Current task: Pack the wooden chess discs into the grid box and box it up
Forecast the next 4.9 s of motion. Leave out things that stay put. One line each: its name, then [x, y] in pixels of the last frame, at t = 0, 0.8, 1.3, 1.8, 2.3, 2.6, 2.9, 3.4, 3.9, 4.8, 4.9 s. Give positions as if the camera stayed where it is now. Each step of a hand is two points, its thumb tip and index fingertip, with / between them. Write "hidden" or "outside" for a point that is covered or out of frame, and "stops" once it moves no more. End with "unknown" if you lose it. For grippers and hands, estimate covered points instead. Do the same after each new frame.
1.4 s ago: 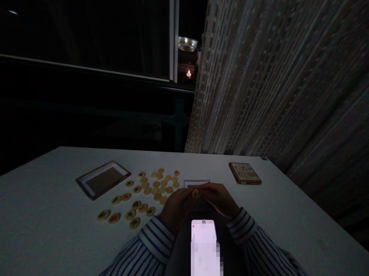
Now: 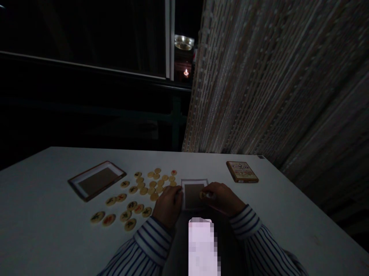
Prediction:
round wooden chess disc: [203, 195] hidden hidden hidden hidden hidden hidden [203, 204] stops
left hand: [181, 192]/[183, 188] [181, 196]/[185, 191] [181, 196]/[184, 191] [182, 195]/[184, 191] [182, 195]/[184, 190] [182, 195]/[184, 190] [182, 195]/[184, 190] [197, 204]/[200, 200] [201, 208]/[203, 205] stops
right hand: [204, 199]/[202, 194] [202, 204]/[204, 205] [204, 199]/[202, 202] [205, 202]/[201, 203] [205, 203]/[201, 204] [205, 203]/[201, 203] [205, 202]/[201, 201] [214, 198]/[211, 201] [214, 202]/[210, 202] stops

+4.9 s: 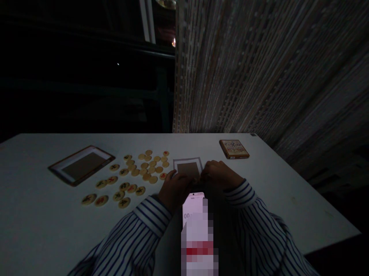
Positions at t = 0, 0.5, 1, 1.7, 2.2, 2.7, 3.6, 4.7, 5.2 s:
left hand: [191, 184]/[195, 181] [191, 184]/[195, 180] [191, 184]/[194, 181] [191, 184]/[195, 180] [191, 184]/[195, 180] [191, 184]/[195, 180] [168, 172]/[168, 172] [137, 195]/[138, 187] [141, 198]/[143, 187]
right hand: [205, 178]/[203, 178] [205, 177]/[203, 177] [204, 179]/[202, 178] [205, 177]/[204, 178] [205, 178]/[204, 178] [205, 178]/[204, 178] [202, 165]/[200, 163] [169, 171]/[168, 171] [157, 185]/[161, 185]

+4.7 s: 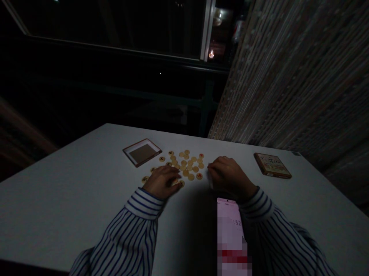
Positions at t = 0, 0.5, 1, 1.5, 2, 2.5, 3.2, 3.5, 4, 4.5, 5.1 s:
round wooden chess disc with black character: [181, 183] [181, 184] [182, 181] [185, 176] [191, 172] [206, 167] [216, 169] [217, 172] [218, 172] [219, 169] [219, 168]
left hand: [181, 185]/[181, 178] [182, 189]/[183, 180] [183, 185]/[184, 178] [187, 181]/[186, 174] [192, 177]/[192, 170] [208, 171]/[208, 163] [215, 173]/[214, 166] [216, 174]/[215, 168] [218, 176]/[217, 169] [217, 173]/[214, 168] [217, 170]/[213, 167]
right hand: [210, 171]/[208, 171] [200, 180]/[200, 181] [202, 181]/[201, 181] [204, 178]/[202, 177] [219, 167]/[216, 165] [229, 164]/[225, 162] [229, 166]/[224, 166] [227, 167]/[222, 168] [222, 170]/[219, 171] [223, 168]/[218, 166] [222, 170]/[215, 165]

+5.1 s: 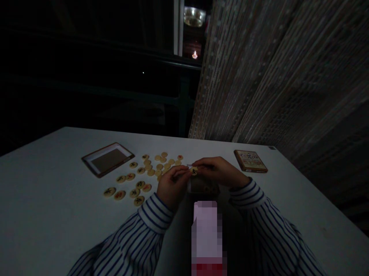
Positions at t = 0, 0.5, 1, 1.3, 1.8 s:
right hand: [197, 173]/[191, 168] [196, 175]/[190, 168] [194, 175]/[190, 168] [194, 176]/[190, 169] [201, 177]/[198, 174]

